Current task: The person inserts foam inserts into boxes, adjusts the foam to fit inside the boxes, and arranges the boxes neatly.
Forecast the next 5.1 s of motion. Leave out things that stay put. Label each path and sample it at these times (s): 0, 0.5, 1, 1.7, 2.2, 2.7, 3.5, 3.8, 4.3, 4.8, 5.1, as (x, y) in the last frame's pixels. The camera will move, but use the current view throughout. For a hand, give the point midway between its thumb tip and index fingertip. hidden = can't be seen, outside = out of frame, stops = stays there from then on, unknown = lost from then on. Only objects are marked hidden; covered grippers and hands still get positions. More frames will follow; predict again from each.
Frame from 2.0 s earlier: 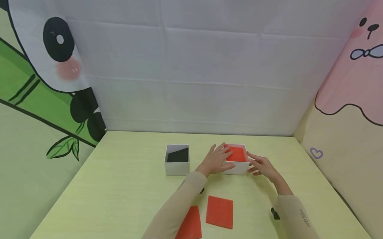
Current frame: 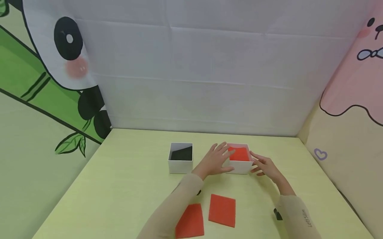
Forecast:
red foam square: (190, 222) (190, 222) (190, 222) (190, 222) (190, 222) (190, 222) (191, 219) (191, 219) (192, 216) (200, 202) (205, 190)
left hand: (228, 159) (223, 165) (212, 171) (197, 185) (187, 205) (189, 218) (187, 219) (186, 219) (180, 210) (189, 194) (192, 183)

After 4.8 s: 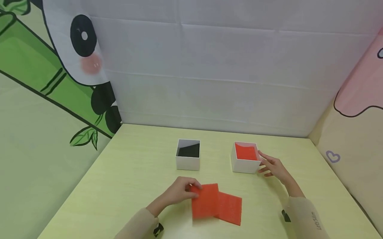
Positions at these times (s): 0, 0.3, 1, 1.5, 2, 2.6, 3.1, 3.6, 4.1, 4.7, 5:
red foam square: (205, 201) (211, 189) (222, 164) (230, 152) (239, 149) (246, 151) (246, 153) (246, 153) stops
left hand: (195, 192) (199, 181) (209, 161) (217, 148) (226, 144) (233, 147) (234, 148) (233, 150) (239, 158) stops

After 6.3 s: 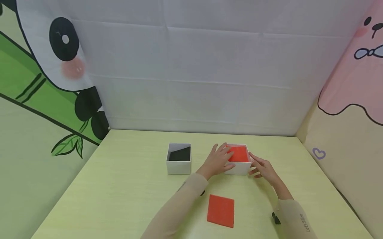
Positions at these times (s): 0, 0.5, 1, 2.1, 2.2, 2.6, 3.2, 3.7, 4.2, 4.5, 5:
red foam square: (221, 211) (221, 211) (221, 211) (221, 211) (221, 211) (221, 211) (221, 211) (222, 207) (222, 187) (222, 178) (229, 163)
left hand: (228, 159) (223, 162) (219, 174) (210, 206) (209, 207) (209, 208) (208, 206) (209, 197) (207, 177) (208, 167) (214, 154)

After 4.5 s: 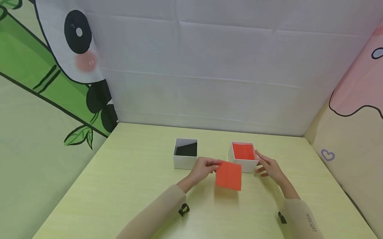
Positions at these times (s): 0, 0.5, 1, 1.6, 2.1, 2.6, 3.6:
red foam square: (229, 175) (236, 161) (241, 153) (244, 150) (245, 151) stops
left hand: (215, 164) (221, 151) (226, 144) (230, 142) (239, 153) (240, 161) (245, 160)

